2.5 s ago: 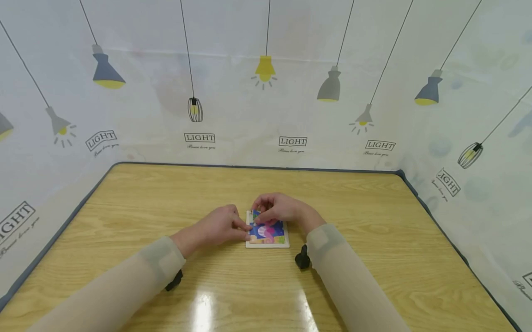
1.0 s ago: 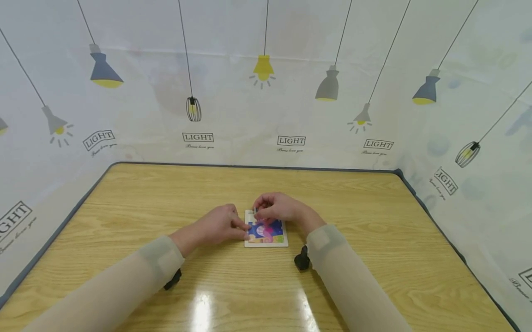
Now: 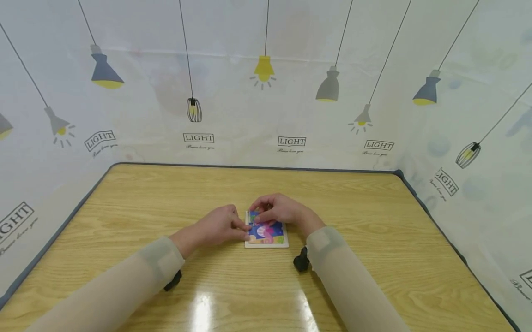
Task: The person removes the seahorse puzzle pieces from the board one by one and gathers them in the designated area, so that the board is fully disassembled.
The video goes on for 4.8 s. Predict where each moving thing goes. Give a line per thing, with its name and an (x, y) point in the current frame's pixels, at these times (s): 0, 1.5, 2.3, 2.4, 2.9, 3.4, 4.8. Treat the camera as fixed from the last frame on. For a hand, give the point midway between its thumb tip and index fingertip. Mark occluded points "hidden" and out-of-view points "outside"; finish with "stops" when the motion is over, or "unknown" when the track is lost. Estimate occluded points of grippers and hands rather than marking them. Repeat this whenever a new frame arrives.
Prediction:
blue and green corner puzzle piece: (254, 217) (254, 216) (271, 203) (273, 202) (287, 198) (297, 194) (307, 186)
right hand: (254, 213) (255, 212) (269, 198) (272, 198) (285, 196) (295, 193) (305, 185)

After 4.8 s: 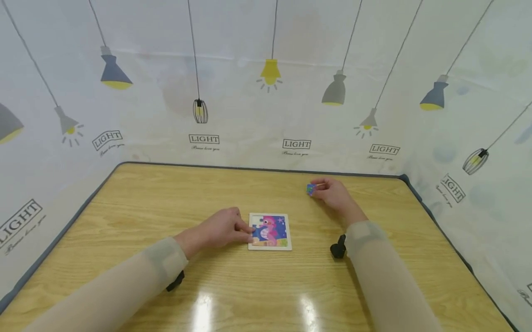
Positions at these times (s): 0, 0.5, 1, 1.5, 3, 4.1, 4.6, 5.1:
right hand: (309, 188) (308, 186) (306, 188) (306, 187) (286, 199) (267, 214) stops

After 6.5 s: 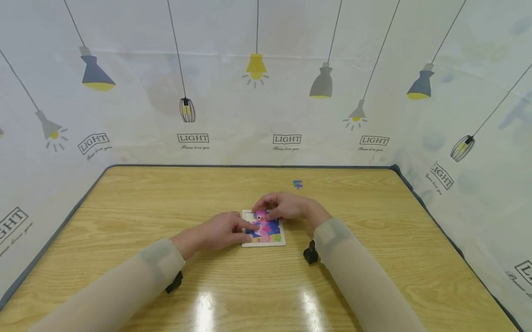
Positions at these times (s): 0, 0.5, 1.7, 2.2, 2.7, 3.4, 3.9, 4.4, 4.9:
pink seahorse head puzzle piece: (261, 215) (261, 215) (260, 213) (259, 212) (261, 212) (272, 199) (292, 192) (310, 188) (319, 183)
right hand: (261, 213) (261, 212) (260, 209) (260, 207) (263, 205) (276, 196) (297, 189) (314, 185) (322, 180)

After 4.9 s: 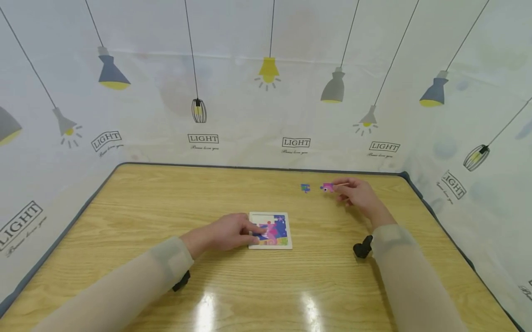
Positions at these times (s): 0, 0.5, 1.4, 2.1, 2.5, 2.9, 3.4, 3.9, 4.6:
right hand: (330, 184) (327, 185) (324, 187) (323, 187) (323, 186) (325, 183) (308, 196) (287, 210) (279, 216)

